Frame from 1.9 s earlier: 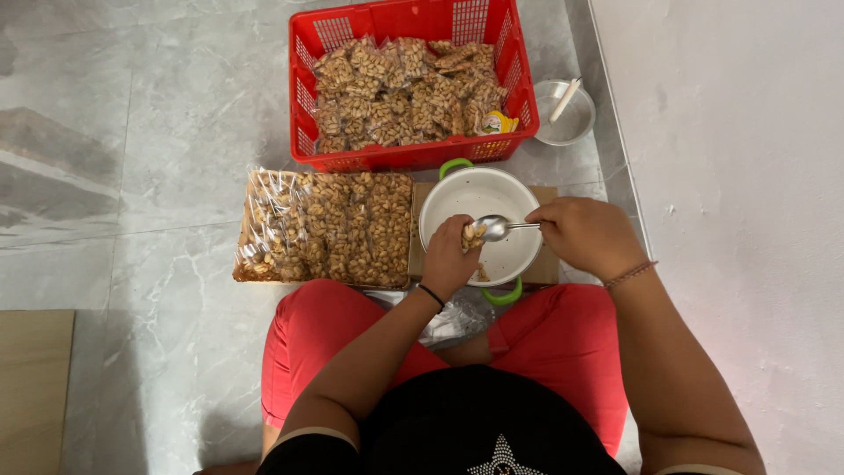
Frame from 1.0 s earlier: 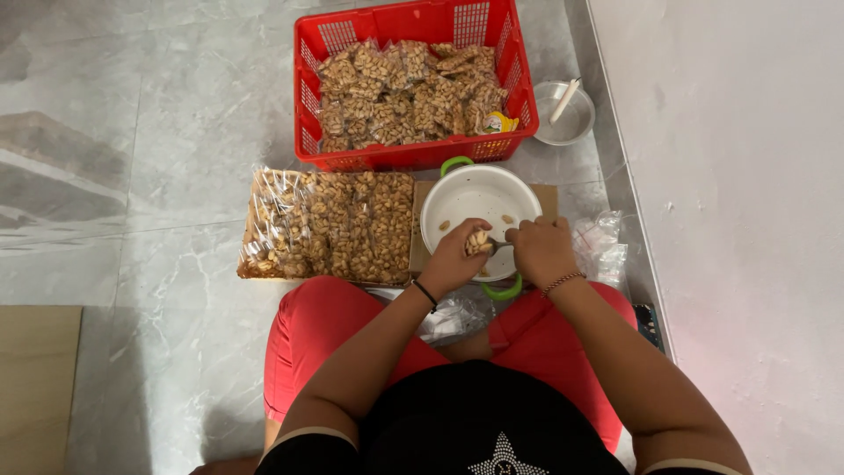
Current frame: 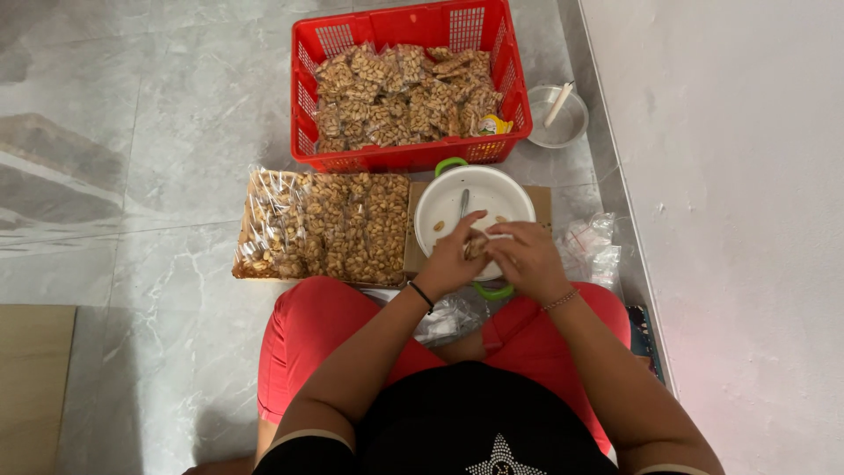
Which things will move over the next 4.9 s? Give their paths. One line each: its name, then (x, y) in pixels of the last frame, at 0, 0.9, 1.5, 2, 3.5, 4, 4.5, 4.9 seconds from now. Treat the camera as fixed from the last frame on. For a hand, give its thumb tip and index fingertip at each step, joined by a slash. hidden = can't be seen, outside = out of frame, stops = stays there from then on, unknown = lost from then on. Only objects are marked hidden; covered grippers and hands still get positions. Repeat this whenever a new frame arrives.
small clear bag full of nuts: (475, 247) (474, 237) (477, 240) (475, 249) (473, 247) (477, 246) (475, 240) (466, 228)
left hand: (489, 258)/(489, 214) (481, 244)/(481, 231) (473, 241)/(477, 235) (473, 238)/(477, 241) (467, 228)/(472, 230) (470, 232)/(475, 234) (467, 228)/(471, 230) (451, 216)/(458, 219)
right hand: (488, 249)/(484, 248) (485, 236)/(485, 229) (475, 247)/(480, 228) (477, 247)/(484, 241) (480, 238)/(481, 225) (483, 239)/(482, 242) (495, 228)/(486, 229) (495, 237)/(481, 231)

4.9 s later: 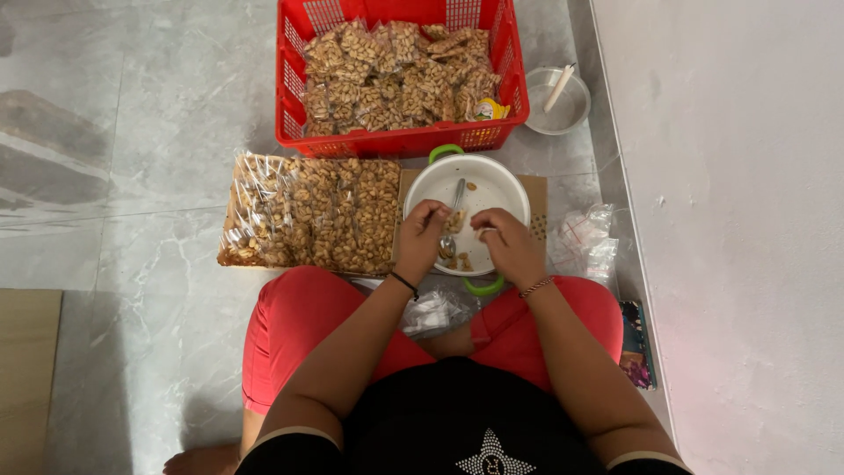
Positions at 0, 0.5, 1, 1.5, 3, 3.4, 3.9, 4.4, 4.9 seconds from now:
small clear bag full of nuts: (456, 222) (476, 225) (466, 240) (439, 249) (270, 252) (283, 252) (289, 251) hidden hidden
left hand: (441, 209)/(448, 212) (469, 222)/(468, 209) (473, 239)/(469, 224) (438, 238)/(438, 234) (263, 245)/(268, 241) (279, 242)/(286, 239) (292, 255)/(294, 244) (338, 247)/(341, 241) (429, 318)/(435, 284)
right hand: (485, 231)/(472, 225) (468, 238)/(480, 237) (473, 229)/(471, 224) (455, 241)/(454, 229) (470, 251)/(471, 252) (474, 249)/(469, 249) (471, 268)/(469, 263) (444, 346)/(445, 333) (425, 332)/(421, 319)

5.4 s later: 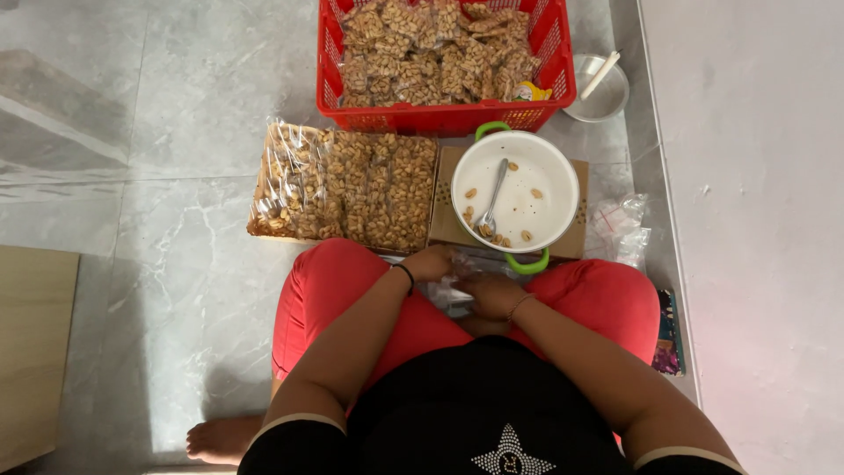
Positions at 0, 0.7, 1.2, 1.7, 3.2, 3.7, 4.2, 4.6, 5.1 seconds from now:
small clear plastic bag: hidden hidden hidden (454, 284) (467, 283) (494, 238) (490, 239) (500, 248) (505, 244)
left hand: (455, 278)/(454, 274) (446, 261)/(446, 259) (451, 262)/(448, 270) (454, 271)/(453, 277) (468, 275)/(464, 264) (460, 246)/(474, 238) (465, 229)/(478, 232) (461, 266)/(463, 259) (466, 243)/(470, 242)
right hand: (467, 308)/(454, 286) (458, 293)/(454, 289) (461, 302)/(461, 300) (463, 300)/(464, 303) (475, 293)/(471, 294) (520, 246)/(515, 246) (526, 239)/(520, 240) (550, 226)/(544, 226) (548, 227)/(544, 227)

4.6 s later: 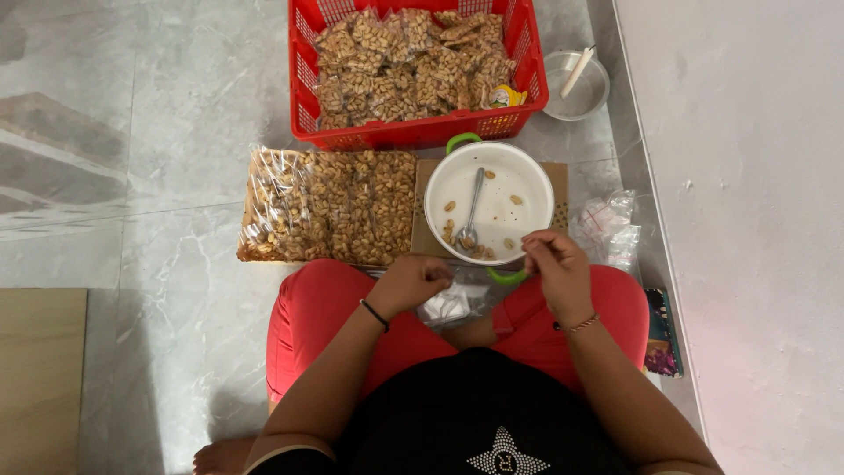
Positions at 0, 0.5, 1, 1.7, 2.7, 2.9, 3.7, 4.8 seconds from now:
small clear plastic bag: (485, 264) (488, 262) (480, 259) (481, 284) (469, 285) (472, 286) (469, 289) (466, 277)
left hand: (449, 283)/(451, 276) (448, 263)/(454, 260) (457, 266)/(456, 259) (485, 294)/(483, 288) (477, 294)/(466, 292) (474, 292)/(465, 293) (468, 291)/(456, 298) (471, 282)/(470, 266)
right hand: (531, 240)/(526, 240) (529, 242)/(525, 242) (512, 255)/(510, 246) (472, 301)/(480, 283) (477, 300)/(466, 296) (478, 291)/(472, 303) (480, 294)/(478, 295) (475, 287)/(473, 283)

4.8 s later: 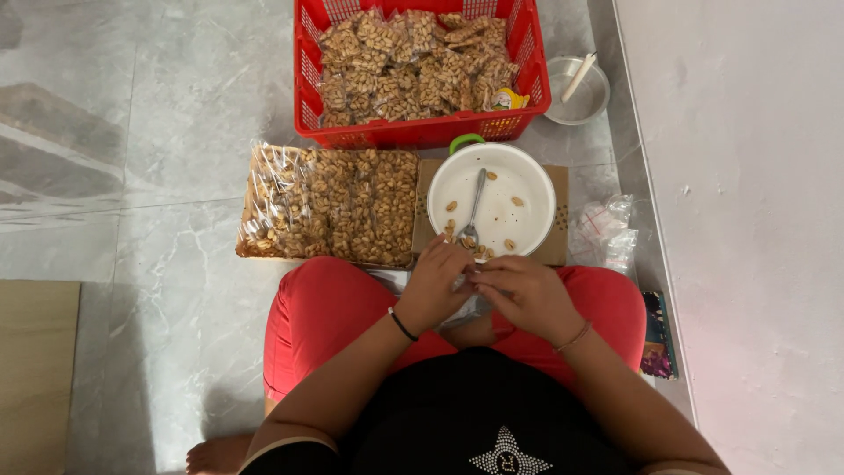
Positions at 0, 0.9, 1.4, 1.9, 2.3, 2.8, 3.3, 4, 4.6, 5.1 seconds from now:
metal spoon: (475, 210) (475, 221) (477, 199) (502, 235) (523, 218) (510, 227) (489, 206) (521, 197) (503, 193) (489, 238)
small clear plastic bag: (468, 276) (427, 244) (421, 244) (427, 244) (445, 237) (474, 238) (464, 233) (452, 233) (428, 223) (429, 225)
left hand: (472, 281)/(471, 265) (445, 248)/(429, 244) (443, 243)/(427, 238) (449, 242)/(432, 236) (459, 240)/(443, 232) (483, 243)/(477, 229) (485, 236)/(467, 228) (480, 232)/(459, 227) (456, 220)/(436, 216) (458, 220)/(438, 217)
right hand: (478, 286)/(476, 282) (486, 207)/(489, 210) (498, 197)/(493, 204) (527, 233)/(513, 235) (554, 213)/(542, 217) (527, 224)/(530, 235) (519, 216)/(523, 225) (539, 195)/(542, 206) (530, 200)/(522, 201) (508, 236)/(496, 238)

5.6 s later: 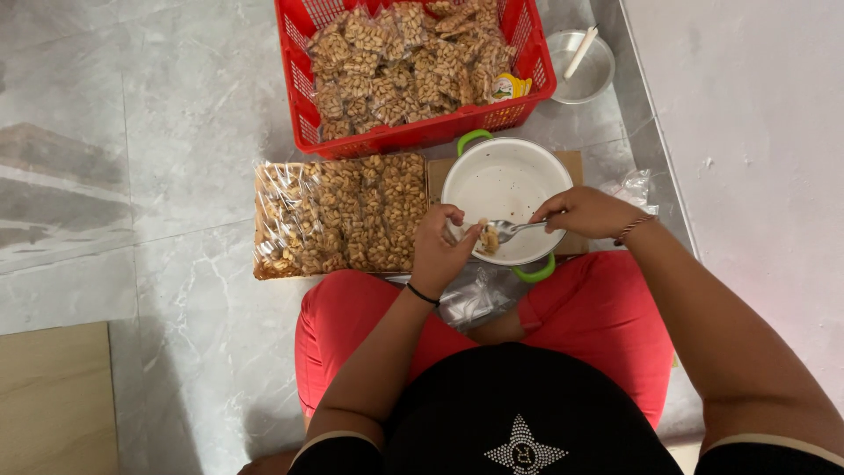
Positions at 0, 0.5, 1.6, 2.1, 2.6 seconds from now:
metal spoon: (525, 226) (563, 202) (545, 155) (500, 200) (535, 234)
small clear plastic bag: (454, 234) (482, 226) (471, 215) (442, 219) (458, 224)
left hand: (479, 225)/(460, 219) (501, 223)/(484, 219) (495, 208)/(479, 206) (469, 210)/(448, 206) (487, 220)/(465, 214)
right hand: (548, 225)/(534, 223) (604, 195)/(581, 197) (587, 153)/(572, 154) (529, 192)/(514, 200) (563, 228)/(546, 229)

